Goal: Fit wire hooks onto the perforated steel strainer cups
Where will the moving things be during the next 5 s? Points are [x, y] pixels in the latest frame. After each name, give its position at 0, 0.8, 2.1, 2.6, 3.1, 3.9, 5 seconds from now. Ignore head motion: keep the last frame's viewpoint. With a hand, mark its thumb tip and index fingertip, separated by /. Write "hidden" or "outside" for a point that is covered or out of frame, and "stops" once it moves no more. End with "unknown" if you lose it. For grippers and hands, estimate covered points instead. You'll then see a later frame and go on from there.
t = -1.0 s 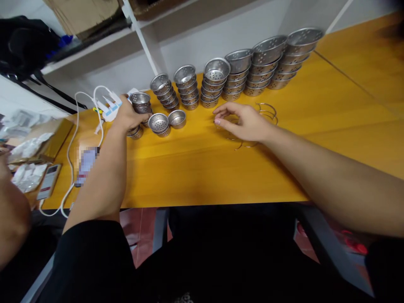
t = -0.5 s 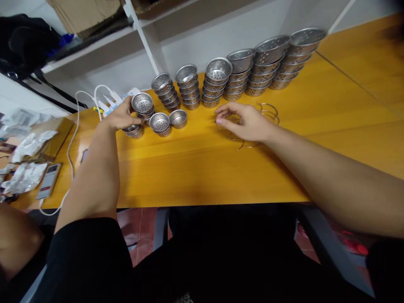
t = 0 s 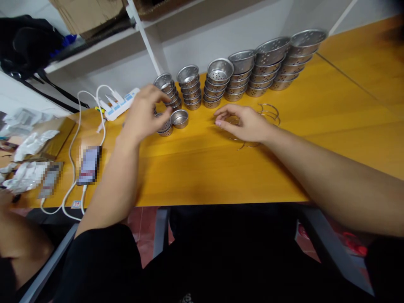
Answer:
small perforated steel strainer cup: [181, 119] [207, 127] [199, 121] [190, 117] [187, 117] [194, 116] [190, 115]
short stack of steel strainer cups: [165, 129] [165, 129] [165, 129] [162, 124] [152, 127] stops
curved wire hook: hidden hidden hidden hidden hidden [221, 116] [205, 105]
left hand: [169, 109]/[167, 103] [207, 137]/[205, 125] [204, 130]/[196, 111] [198, 123]/[187, 109] [197, 123]/[184, 109] [200, 129]/[191, 106] [201, 123]/[189, 105]
right hand: [211, 126]/[211, 119] [229, 122]/[229, 120] [229, 117]/[228, 120] unknown

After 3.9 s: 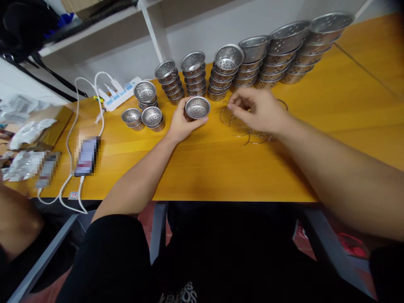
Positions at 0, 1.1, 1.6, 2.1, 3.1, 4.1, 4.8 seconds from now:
curved wire hook: [226, 109] [209, 97] [207, 98] [207, 97] [206, 99] [199, 106] [197, 107]
left hand: [203, 123]/[195, 98] [204, 116]/[192, 97] [207, 117]/[195, 94] [205, 116]/[192, 93] [206, 122]/[194, 96] [203, 118]/[198, 101] [206, 115]/[198, 98]
right hand: [223, 110]/[227, 110] [192, 102]/[195, 102] [197, 103]/[194, 104] [196, 103]/[197, 104] [197, 107]/[197, 105] [191, 111]/[201, 103] [188, 115]/[201, 106]

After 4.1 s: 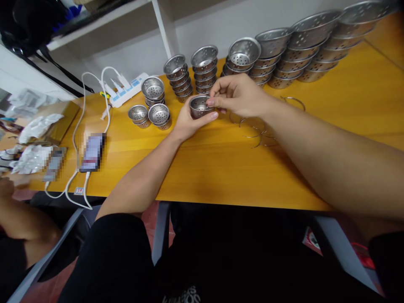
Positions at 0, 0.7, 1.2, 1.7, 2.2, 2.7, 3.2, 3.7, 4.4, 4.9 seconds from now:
small perforated steel strainer cup: [201, 106] [201, 105] [199, 104] [196, 102] [194, 108] [192, 112] [183, 113] [174, 113] stops
curved wire hook: [210, 104] [207, 104] [205, 103] [199, 105] hidden hidden hidden hidden hidden hidden
left hand: [212, 117]/[207, 98] [215, 114]/[207, 95] [212, 114]/[203, 92] [210, 111]/[198, 88] [222, 126]/[226, 108] [230, 138]/[227, 141] [232, 138]/[224, 142] [217, 113]/[213, 112] [179, 94]/[173, 69] [182, 81]/[168, 55]
right hand: [202, 109]/[211, 101] [197, 113]/[210, 104] [196, 111]/[206, 98] [193, 119]/[195, 112] [200, 121]/[204, 114] [193, 120]/[195, 103] unknown

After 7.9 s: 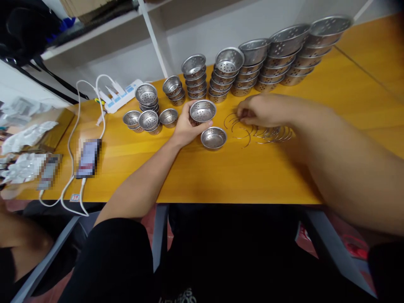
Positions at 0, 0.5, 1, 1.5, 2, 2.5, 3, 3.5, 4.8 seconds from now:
curved wire hook: hidden hidden hidden [239, 114] [227, 104] [218, 105] [214, 108] [212, 113] [212, 110]
left hand: [208, 126]/[199, 103] [214, 125]/[201, 105] [215, 126]/[202, 107] [213, 127]/[200, 105] [215, 126]/[203, 104] [219, 127]/[205, 102] [220, 124]/[206, 100] [214, 124]/[205, 103] [218, 121]/[208, 98]
right hand: [242, 118]/[241, 121] [241, 116]/[241, 122] [241, 120]/[241, 122] [245, 115]/[244, 118] [220, 103]/[218, 103] [212, 108]/[208, 103] [204, 107]/[205, 105] [206, 112]/[207, 112] [206, 116]/[210, 107]

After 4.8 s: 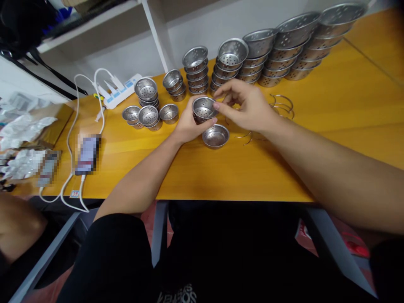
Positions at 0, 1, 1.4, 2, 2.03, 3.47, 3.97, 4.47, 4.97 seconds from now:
perforated steel strainer cup: [205, 109] [201, 105] [173, 96] [170, 107] stops
perforated steel strainer cup: [215, 136] [215, 136] [215, 136] [215, 136] [215, 136] [203, 114] [200, 112] [200, 110] [201, 114]
curved wire hook: hidden hidden hidden hidden hidden [232, 111] [232, 105] [229, 98] [229, 96]
left hand: [219, 117]/[210, 93] [212, 116]/[200, 91] [181, 106]/[171, 82] [173, 116]/[168, 100] [173, 115]/[168, 100] [213, 126]/[202, 104] [213, 123]/[201, 103] [208, 121]/[201, 99] [213, 127]/[202, 105]
right hand: [207, 111]/[212, 102] [212, 109]/[205, 105] [213, 105]/[208, 99] [212, 108]/[207, 106] [212, 109]/[207, 106] [250, 113]/[249, 116] [248, 106]/[244, 102] [223, 105]/[225, 104] [219, 98]/[222, 99]

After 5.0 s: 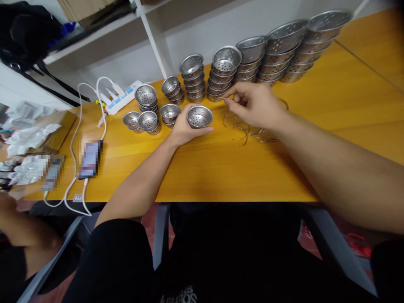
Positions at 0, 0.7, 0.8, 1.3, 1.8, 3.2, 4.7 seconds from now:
perforated steel strainer cup: [199, 118] [206, 117] [206, 117] [206, 116] [203, 116] [202, 115] [140, 116]
curved wire hook: [226, 100] [220, 106] [220, 106] [220, 106] [213, 115] [203, 120] hidden
left hand: [212, 130]/[201, 108] [219, 131]/[206, 104] [219, 131]/[206, 104] [219, 131]/[206, 105] [213, 128]/[207, 109] [215, 124]/[205, 103] [152, 128]/[140, 113]
right hand: [216, 102]/[219, 103] [212, 109]/[211, 112] [212, 109]/[211, 112] [212, 112]/[213, 112] [207, 115]/[210, 114] [204, 127]/[200, 127] [214, 107]/[212, 108]

